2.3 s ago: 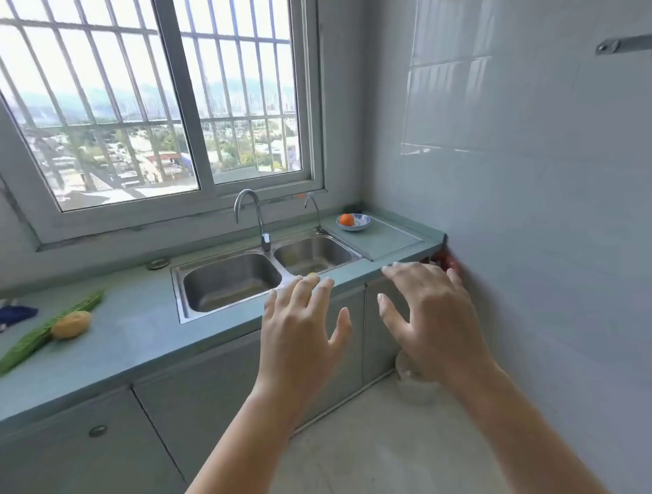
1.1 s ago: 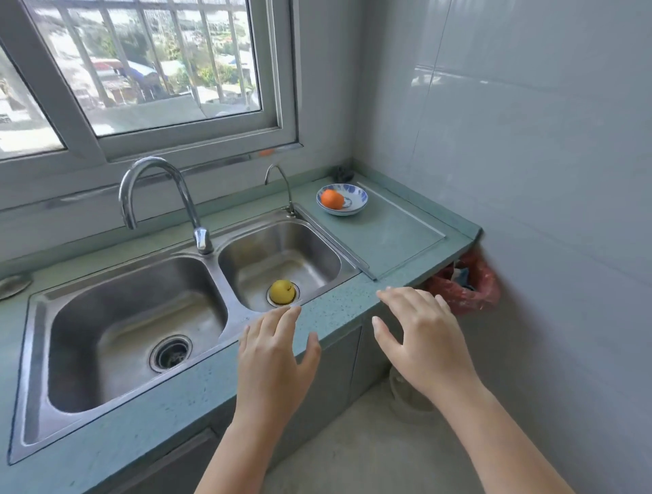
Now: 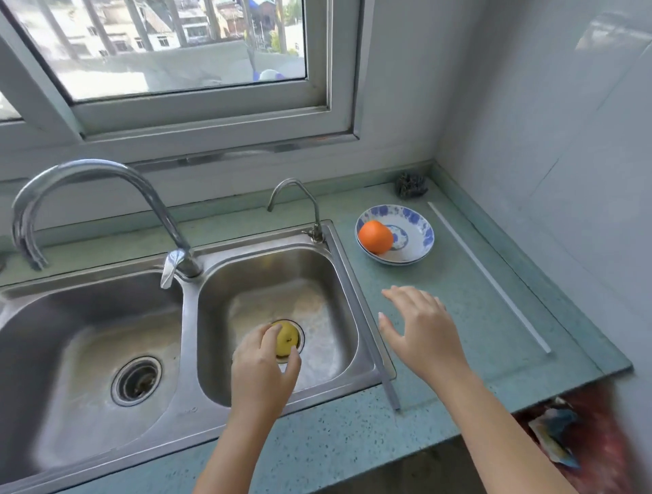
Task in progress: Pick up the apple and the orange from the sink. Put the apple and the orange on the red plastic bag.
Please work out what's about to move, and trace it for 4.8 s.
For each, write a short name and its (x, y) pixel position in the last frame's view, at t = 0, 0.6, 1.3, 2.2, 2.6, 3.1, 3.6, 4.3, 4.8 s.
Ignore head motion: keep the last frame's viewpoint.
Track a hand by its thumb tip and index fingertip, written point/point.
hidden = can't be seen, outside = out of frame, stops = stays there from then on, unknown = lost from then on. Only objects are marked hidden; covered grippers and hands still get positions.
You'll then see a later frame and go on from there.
orange: (376, 237) (376, 237) (371, 234) (310, 282) (307, 290) (307, 293) (306, 289) (299, 263) (263, 287)
yellow apple: (284, 338) hidden hidden (282, 332) (285, 339) (286, 339) (281, 334) (260, 306) (208, 354)
left hand: (294, 347)/(284, 332) (314, 279)/(306, 269) (310, 267)/(303, 262) (286, 327)/(271, 317) (293, 339)/(276, 324) (291, 341)/(277, 323) (288, 337)/(268, 321) (275, 306)/(238, 288) (224, 348)/(170, 345)
right hand: (383, 312)/(383, 299) (374, 244)/(381, 224) (361, 241)/(370, 218) (300, 291)/(302, 266) (296, 297)/(300, 275) (296, 300)/(300, 277) (294, 297)/(299, 273) (287, 279)/(288, 241) (255, 315)/(242, 260)

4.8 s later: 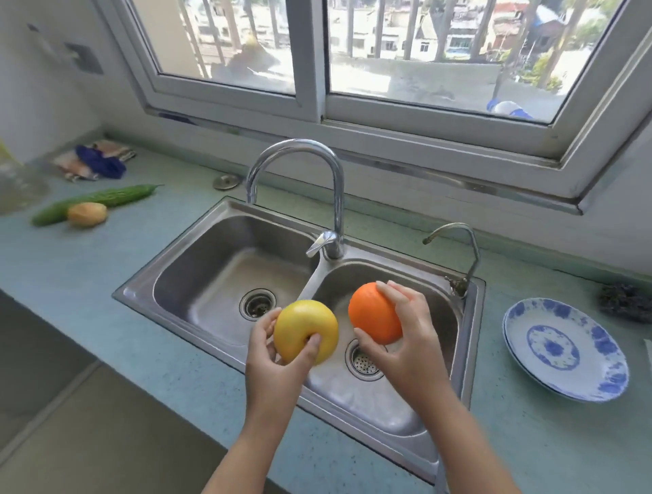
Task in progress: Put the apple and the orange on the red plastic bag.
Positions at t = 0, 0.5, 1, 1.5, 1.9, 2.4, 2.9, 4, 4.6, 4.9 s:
orange: (377, 313) (197, 355) outside outside hidden hidden hidden hidden hidden hidden
yellow apple: (306, 332) (92, 431) outside hidden hidden hidden hidden hidden hidden hidden
left hand: (319, 337)/(287, 306) (94, 439)/(74, 403) outside unknown
right hand: (356, 332)/(374, 279) (165, 399)/(166, 332) outside unknown

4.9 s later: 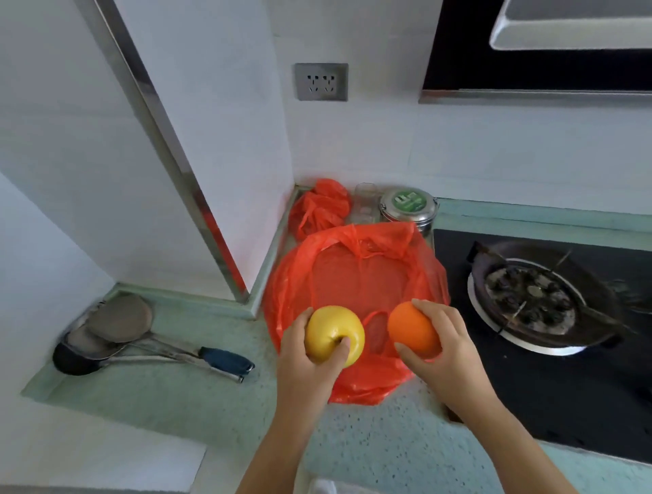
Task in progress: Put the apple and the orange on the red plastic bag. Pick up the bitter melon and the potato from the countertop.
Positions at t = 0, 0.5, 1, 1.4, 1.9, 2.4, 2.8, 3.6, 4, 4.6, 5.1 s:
orange: (415, 329) (379, 275) (381, 263) (378, 265) (376, 268) (376, 266) (377, 267) (377, 267) (377, 267) hidden hidden
yellow apple: (334, 336) (332, 274) (343, 264) (344, 261) (342, 259) (341, 258) (341, 258) (341, 258) (341, 258) hidden hidden
left hand: (352, 338)/(316, 302) (340, 277)/(324, 250) (349, 264)/(334, 245) (351, 256)/(334, 244) (350, 258)/(329, 246) (342, 263)/(321, 246) (358, 270)/(350, 248) (511, 404)/(513, 367) outside unknown
right hand: (395, 347)/(409, 298) (362, 281)/(377, 249) (366, 266)/(378, 241) (363, 271)/(374, 244) (360, 273)/(375, 246) (360, 273)/(372, 247) (378, 278)/(385, 265) (558, 430)/(585, 410) outside unknown

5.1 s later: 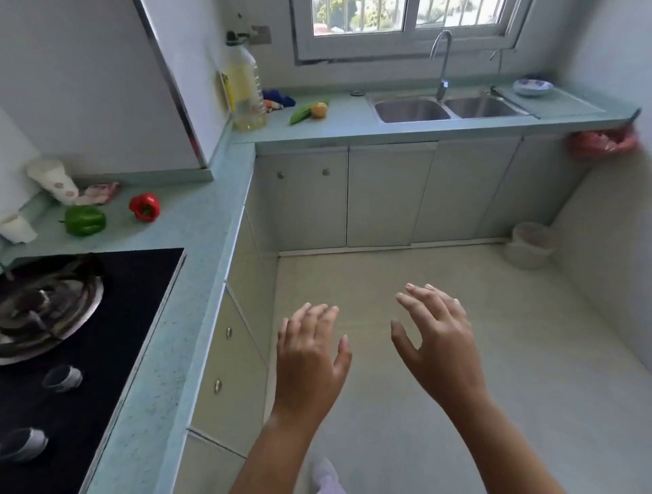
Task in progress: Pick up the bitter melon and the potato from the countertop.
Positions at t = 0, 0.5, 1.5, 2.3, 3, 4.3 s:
left hand: (341, 334)/(333, 309) (301, 222)/(296, 210) (323, 119)/(318, 115) (290, 96)/(288, 97) (305, 95)/(302, 99) (304, 108)/(298, 104)
right hand: (397, 318)/(399, 298) (331, 210)/(337, 201) (343, 110)/(346, 109) (304, 88)/(308, 89) (316, 102)/(317, 96) (313, 107)/(315, 104)

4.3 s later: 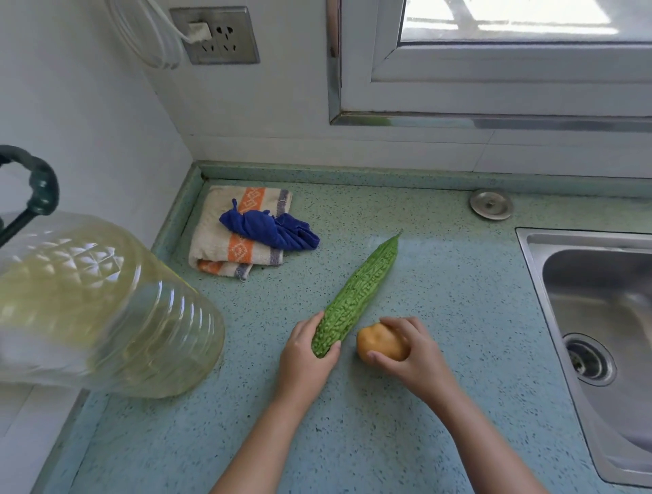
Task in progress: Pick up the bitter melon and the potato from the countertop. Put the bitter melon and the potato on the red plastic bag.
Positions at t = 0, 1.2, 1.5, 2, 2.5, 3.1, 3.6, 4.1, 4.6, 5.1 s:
green bitter melon: (354, 294) outside outside hidden hidden hidden hidden hidden hidden hidden
potato: (382, 344) outside outside hidden hidden hidden hidden hidden hidden hidden
left hand: (338, 339)/(322, 307) outside outside unknown
right hand: (366, 353)/(376, 320) outside unknown

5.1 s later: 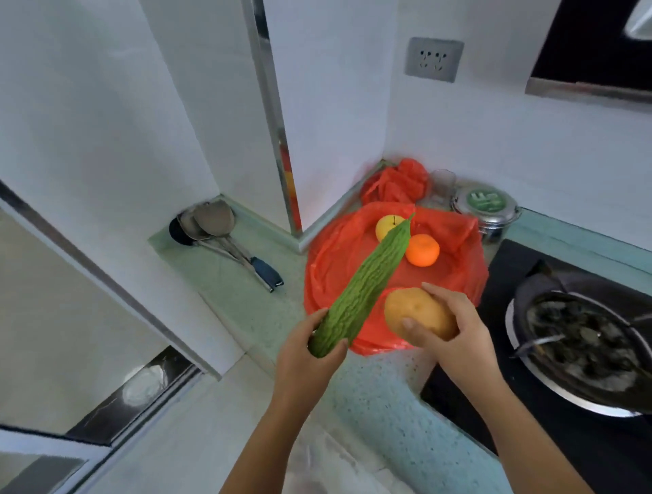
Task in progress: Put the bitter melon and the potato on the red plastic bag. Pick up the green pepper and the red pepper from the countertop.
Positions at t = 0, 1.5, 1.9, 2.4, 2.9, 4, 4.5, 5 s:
green bitter melon: (363, 288) (409, 281) (391, 277) stops
potato: (420, 315) (403, 259) (396, 248) (382, 246) (379, 249) (384, 253) (384, 253) hidden
left hand: (346, 341)/(333, 309) (372, 285)/(383, 264) (363, 262)/(371, 249) (356, 243)/(360, 235) (356, 245)/(360, 237) (418, 330)/(436, 316) outside outside
right hand: (400, 323)/(418, 286) (389, 255)/(413, 242) (382, 246)/(405, 234) (369, 244)/(389, 232) (365, 249)/(388, 235) (437, 353)/(460, 353) outside unknown

